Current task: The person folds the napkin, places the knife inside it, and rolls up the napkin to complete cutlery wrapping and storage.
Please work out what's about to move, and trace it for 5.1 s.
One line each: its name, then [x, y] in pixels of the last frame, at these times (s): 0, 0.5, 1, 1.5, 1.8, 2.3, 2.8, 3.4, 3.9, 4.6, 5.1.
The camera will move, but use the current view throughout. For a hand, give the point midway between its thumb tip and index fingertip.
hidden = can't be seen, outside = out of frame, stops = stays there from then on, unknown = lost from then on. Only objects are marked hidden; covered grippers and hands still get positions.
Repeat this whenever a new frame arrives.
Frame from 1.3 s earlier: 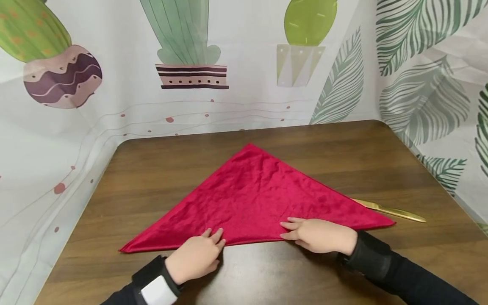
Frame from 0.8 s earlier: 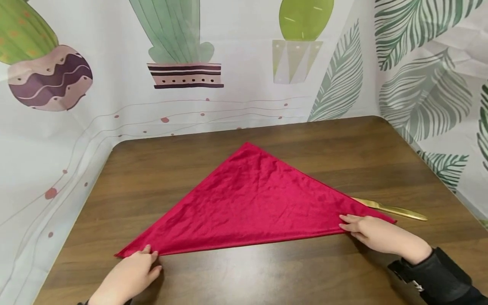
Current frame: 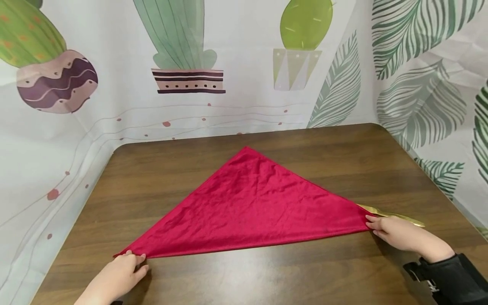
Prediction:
red cloth napkin: [250, 206] [247, 197] [246, 196] [247, 197] [245, 197] stops
gold knife: [380, 213] [380, 213] [374, 205] [383, 214] [382, 213] [381, 211] [321, 200] [258, 222] stops
left hand: [145, 262] [143, 256] [139, 248] [126, 240] [124, 243] [133, 229] [207, 237] [201, 246] [201, 247] [177, 229] [124, 233]
right hand: [364, 230] [356, 218] [367, 210] [388, 220] [388, 219] [388, 215] [334, 205] [273, 224] [266, 225] [266, 225] [271, 211]

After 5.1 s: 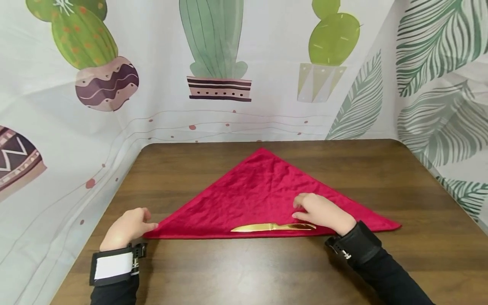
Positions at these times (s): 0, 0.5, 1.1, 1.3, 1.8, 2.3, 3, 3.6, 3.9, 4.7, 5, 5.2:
red cloth napkin: [264, 197] [264, 197] [268, 196] [269, 197] [270, 197] [273, 196] [275, 197] stops
left hand: [152, 224] [142, 237] [164, 204] [186, 191] [244, 186] [267, 197] [270, 200] [241, 216] [239, 226] [245, 241] [247, 245] [248, 247]
right hand: [291, 215] [303, 202] [303, 197] [301, 196] [283, 195] [271, 201] [278, 201] [303, 212] [310, 220] [308, 225] [287, 233] [274, 237]

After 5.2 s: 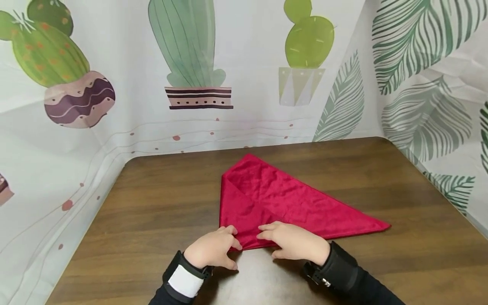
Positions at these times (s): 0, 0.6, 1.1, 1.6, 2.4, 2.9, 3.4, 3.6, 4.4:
left hand: [235, 260] [236, 252] [225, 231] [223, 208] [224, 200] [224, 199] [223, 195] [223, 192] [261, 240]
right hand: [262, 247] [251, 250] [252, 248] [251, 246] [254, 245] [265, 241] [270, 235] [273, 233] [277, 232]

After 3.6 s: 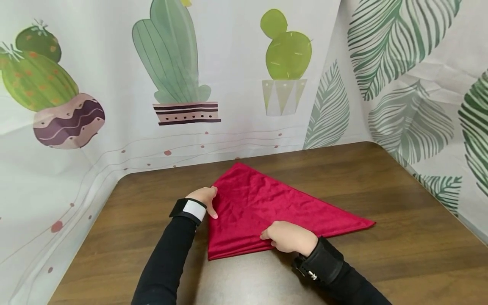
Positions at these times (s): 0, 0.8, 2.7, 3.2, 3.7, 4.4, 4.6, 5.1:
left hand: [214, 204] [251, 251] [253, 262] [253, 263] [252, 263] [252, 262] [252, 259] [242, 241]

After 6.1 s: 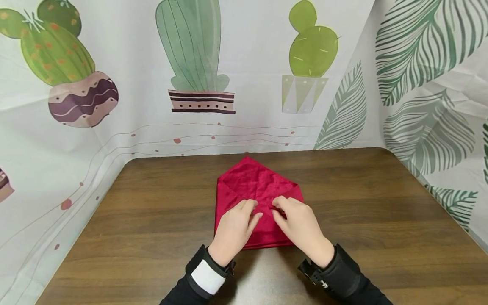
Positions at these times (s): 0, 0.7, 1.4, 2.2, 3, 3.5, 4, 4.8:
left hand: [256, 211] [256, 220] [256, 232] [225, 237] [213, 241] [212, 240] [241, 241] [248, 260]
right hand: [271, 209] [264, 218] [264, 224] [281, 232] [284, 241] [280, 239] [276, 238] [284, 225]

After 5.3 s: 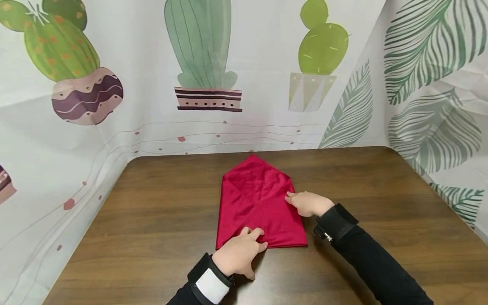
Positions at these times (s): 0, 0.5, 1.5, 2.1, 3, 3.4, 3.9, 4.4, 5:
left hand: [258, 261] [257, 263] [250, 249] [244, 239] [244, 234] [242, 250] [240, 240] [235, 241] [230, 238]
right hand: [287, 204] [285, 191] [283, 243] [278, 244] [276, 236] [278, 235] [283, 233] [287, 234] [288, 229]

